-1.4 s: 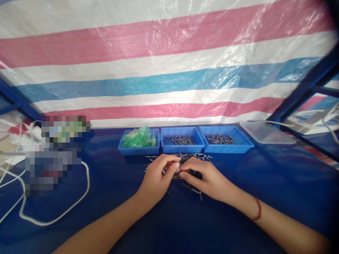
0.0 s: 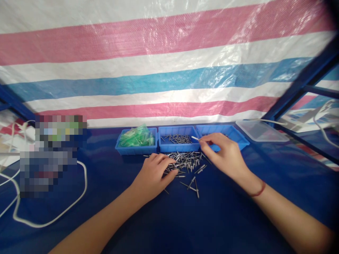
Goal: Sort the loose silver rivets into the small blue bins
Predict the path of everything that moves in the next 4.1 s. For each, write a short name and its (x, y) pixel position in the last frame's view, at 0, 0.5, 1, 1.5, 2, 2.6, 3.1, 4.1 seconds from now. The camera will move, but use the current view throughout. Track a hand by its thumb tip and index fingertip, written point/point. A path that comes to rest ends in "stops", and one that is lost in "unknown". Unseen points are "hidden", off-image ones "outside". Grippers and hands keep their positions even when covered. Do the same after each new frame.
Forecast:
pile of loose silver rivets: (181, 163) (181, 163) (176, 164) (174, 169) (178, 171) (186, 168) stops
silver rivet: hidden hidden hidden hidden hidden (204, 158) (202, 158) (181, 167)
left hand: (176, 171)/(177, 163) (175, 173)/(174, 170) (172, 207)/(163, 163) (181, 192)/(173, 161) (183, 193)/(164, 157) (191, 188)/(179, 156) (192, 184)/(180, 156) (179, 166)/(179, 166)
right hand: (203, 143)/(201, 147) (198, 148)/(197, 148) (201, 194)/(196, 159) (188, 179)/(183, 176) (192, 176)/(187, 160) (208, 165)/(205, 157) (204, 161)/(204, 162) (182, 171)/(180, 172)

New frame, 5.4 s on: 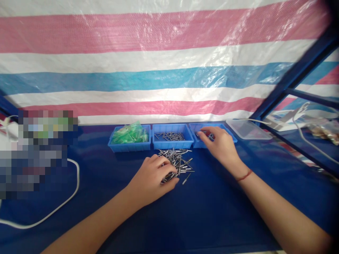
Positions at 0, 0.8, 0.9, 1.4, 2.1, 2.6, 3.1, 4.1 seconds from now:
silver rivet: hidden (189, 180) (187, 176) (176, 157) (173, 156) hidden hidden hidden
left hand: (177, 180)/(177, 175) (186, 181)/(181, 181) (181, 174)/(179, 176) (173, 162)/(173, 165) (168, 158)/(169, 159) (175, 179)/(171, 176) (171, 182)/(167, 182) (170, 160)/(170, 163)
right hand: (202, 132)/(202, 131) (192, 144)/(189, 147) (191, 145)/(189, 148) (179, 157)/(181, 161) (179, 160)/(178, 163) (205, 131)/(206, 131) (189, 148)/(186, 148) (172, 167)/(171, 172)

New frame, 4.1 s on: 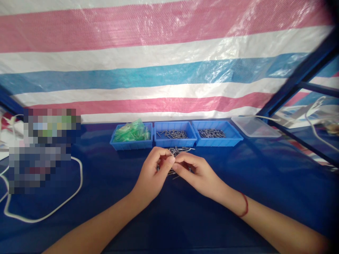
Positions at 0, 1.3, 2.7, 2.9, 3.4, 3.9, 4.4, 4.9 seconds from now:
silver rivet: (174, 158) (206, 128) hidden hidden hidden hidden hidden hidden
silver rivet: hidden hidden (168, 153) (164, 151) (165, 152) (171, 145) hidden hidden
left hand: (172, 158)/(172, 162) (178, 175)/(176, 171) (165, 155)/(165, 156) (160, 152)/(161, 153) (162, 154)/(163, 155) (164, 157)/(166, 149) (175, 175)/(177, 169) (173, 169)/(171, 167)
right hand: (174, 166)/(173, 171) (208, 129)/(207, 129) (171, 160)/(172, 164) (164, 158)/(167, 162) (166, 158)/(166, 161) (180, 147)/(177, 149) (201, 130)/(201, 128) (181, 149)/(180, 152)

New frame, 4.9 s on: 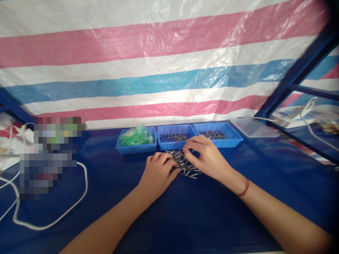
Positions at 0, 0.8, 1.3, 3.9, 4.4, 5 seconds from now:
left hand: (179, 171)/(177, 169) (184, 176)/(182, 172) (171, 157)/(171, 159) (175, 166)/(178, 168) (177, 176)/(174, 175) (173, 158)/(174, 157)
right hand: (186, 151)/(184, 154) (183, 155)/(182, 161) (185, 149)/(182, 148) unknown

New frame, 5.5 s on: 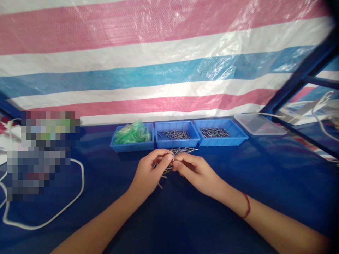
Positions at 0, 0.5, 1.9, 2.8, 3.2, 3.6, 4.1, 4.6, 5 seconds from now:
pile of loose silver rivets: (174, 162) (174, 162) (182, 163) (176, 170) stops
silver rivet: hidden hidden hidden hidden (206, 200) (206, 200) (206, 200) (206, 200) (194, 184)
left hand: (171, 157)/(172, 155) (169, 158)/(172, 155) (185, 179)/(178, 157) (176, 168)/(182, 166) (178, 168)/(180, 167) (172, 164)/(175, 162) (172, 162)/(174, 161) (206, 216)/(214, 203) (202, 206)/(205, 200)
right hand: (174, 164)/(174, 172) (177, 162)/(175, 162) (192, 178)/(191, 166) (184, 162)/(181, 156) (182, 162)/(183, 165) (182, 162)/(182, 164) (180, 162)/(178, 167) (211, 131)/(211, 126) (197, 142)/(193, 140)

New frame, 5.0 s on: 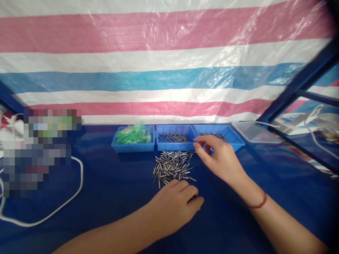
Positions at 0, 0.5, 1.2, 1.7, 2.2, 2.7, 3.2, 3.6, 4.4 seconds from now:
silver rivet: (193, 184) (182, 169) (178, 161) (179, 162) (176, 160) (208, 134) hidden hidden hidden
left hand: (199, 208)/(203, 202) (178, 170)/(187, 170) (176, 168)/(178, 163) (177, 168)/(178, 172) (172, 163)/(173, 162) (179, 180)/(177, 177) (176, 179)/(172, 182) (170, 165)/(170, 170) (175, 168)/(176, 170)
right hand: (197, 145)/(193, 143) (184, 170)/(178, 171) (181, 161)/(181, 164) (181, 163)/(182, 165) (182, 162)/(181, 165) (211, 134)/(213, 134) (188, 155)/(186, 160) (180, 164)/(179, 165) (180, 162)/(179, 167)

